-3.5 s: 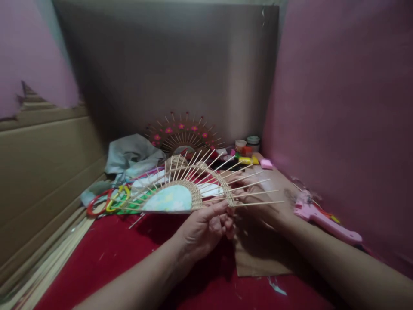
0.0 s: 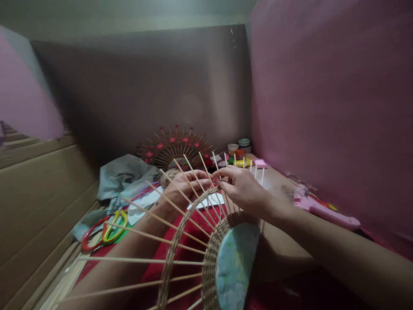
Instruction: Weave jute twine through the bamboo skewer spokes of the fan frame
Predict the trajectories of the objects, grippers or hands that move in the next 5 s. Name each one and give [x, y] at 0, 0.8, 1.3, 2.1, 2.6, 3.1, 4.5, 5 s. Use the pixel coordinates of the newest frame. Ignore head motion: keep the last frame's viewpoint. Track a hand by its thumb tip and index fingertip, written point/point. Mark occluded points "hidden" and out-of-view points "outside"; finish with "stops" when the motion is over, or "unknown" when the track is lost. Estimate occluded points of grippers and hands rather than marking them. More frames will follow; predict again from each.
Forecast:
bamboo skewer fan frame with jute weave and pale blue hub: [212, 239] [211, 238] [211, 237] [212, 241] [211, 244] [213, 244] [217, 251] [217, 253]
left hand: [213, 182]/[213, 180] [209, 179]/[207, 173] [205, 181]/[206, 180] [193, 198]/[199, 199] [195, 186]/[196, 190] [193, 186]/[200, 185] [195, 187]/[201, 175] [199, 200]/[201, 201]
right hand: [219, 180]/[211, 180] [217, 178]/[216, 191] [210, 183]/[215, 193] [222, 183]/[215, 182] [203, 196]/[199, 181] [207, 192]/[201, 192] [208, 194]/[205, 196] [213, 193]/[208, 194]

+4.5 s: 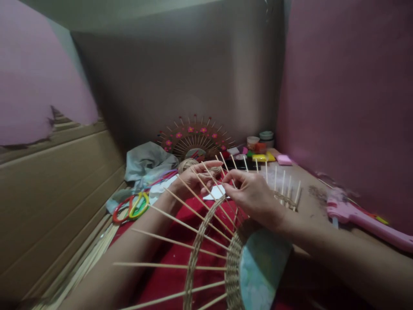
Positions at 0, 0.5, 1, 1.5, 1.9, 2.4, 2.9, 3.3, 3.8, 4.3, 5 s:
bamboo skewer fan frame with jute weave and pale blue hub: [232, 243] [232, 245] [233, 239] [234, 240] [233, 243] [232, 247] [232, 249] [232, 250] [233, 254] [237, 256] [237, 260]
left hand: [212, 176]/[219, 165] [215, 190]/[218, 191] [211, 195]/[214, 201] [220, 188]/[215, 201] [219, 189]/[216, 200] [209, 176]/[206, 190] [208, 182]/[205, 193] [207, 195]/[211, 197] [203, 213]/[207, 210] [209, 215]/[213, 215] [202, 217]/[208, 213]
right hand: [225, 184]/[223, 187] [231, 184]/[225, 185] [243, 184]/[228, 182] [244, 174]/[233, 174] [233, 187]/[223, 190] [221, 189]/[215, 192] [218, 197]/[214, 199] [220, 198]/[214, 200] [223, 198]/[217, 200] [226, 199]/[220, 201] [209, 211]/[206, 204]

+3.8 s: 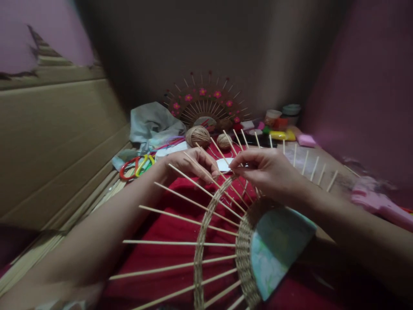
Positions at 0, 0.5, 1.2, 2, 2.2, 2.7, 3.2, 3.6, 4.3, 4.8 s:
bamboo skewer fan frame with jute weave and pale blue hub: [242, 224] [246, 227] [246, 230] [254, 166] [255, 171] [263, 168] [261, 168] [262, 167] [257, 172] [249, 173]
left hand: [214, 182]/[217, 179] [219, 184]/[223, 184] [212, 185]/[218, 182] [204, 103]/[209, 99] [235, 140]/[234, 134] [234, 145]/[228, 150] [227, 150]/[222, 158] [224, 150]/[223, 152] [220, 150]/[220, 153] [218, 149]/[215, 154]
right hand: [237, 169]/[230, 170] [240, 170]/[233, 172] [221, 180]/[218, 173] [250, 130]/[244, 115] [249, 134]/[237, 127] [247, 135]/[235, 132] [244, 136]/[232, 131] [263, 125]/[243, 112] [238, 153]/[216, 139] [232, 144]/[217, 124]

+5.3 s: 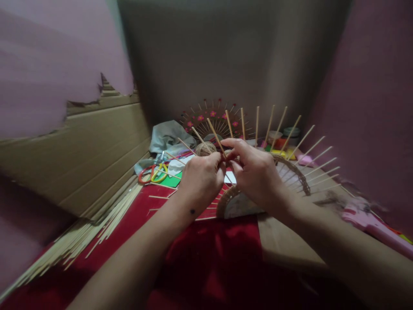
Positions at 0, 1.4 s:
left hand: [222, 163]/[224, 169] [221, 164]/[229, 160]

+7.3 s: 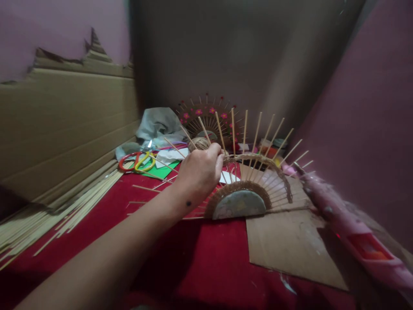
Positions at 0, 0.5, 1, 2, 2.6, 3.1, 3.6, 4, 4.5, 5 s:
bamboo skewer fan frame with jute weave and pale blue hub: [236, 181] [239, 179] [239, 180] [237, 181] [237, 182] [237, 181] [243, 178] [249, 179] [248, 179] [239, 161]
pink hot glue gun: hidden hidden [338, 235] hidden hidden [365, 243] stops
left hand: [222, 157]/[221, 162] [224, 158]/[224, 164] [224, 161]/[223, 167] [221, 160]/[223, 164] [222, 161]/[225, 157] [219, 156]/[223, 158] [226, 158]/[224, 161] [232, 157]/[226, 157] [231, 156]/[225, 156] [223, 132]/[216, 133]

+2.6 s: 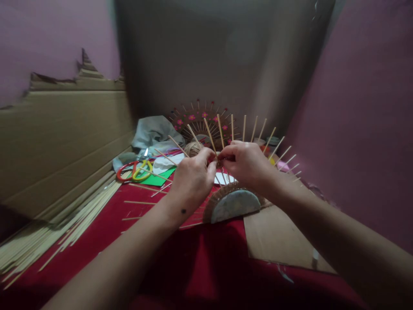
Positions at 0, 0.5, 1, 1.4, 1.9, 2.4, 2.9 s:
bamboo skewer fan frame with jute weave and pale blue hub: [230, 183] [231, 181] [237, 178] [241, 178] [241, 179] [231, 162] [231, 157]
left hand: [215, 164]/[218, 160] [211, 160]/[216, 161] [219, 161]/[217, 163] [223, 159]/[219, 160] [223, 158]/[218, 159] [213, 137]/[208, 138] [207, 131]/[203, 134]
right hand: [224, 158]/[217, 161] [245, 174]/[237, 174] [233, 208]/[227, 211] [236, 211]/[229, 216] [232, 215]/[223, 219] [235, 203]/[231, 202] [232, 194]/[237, 187]

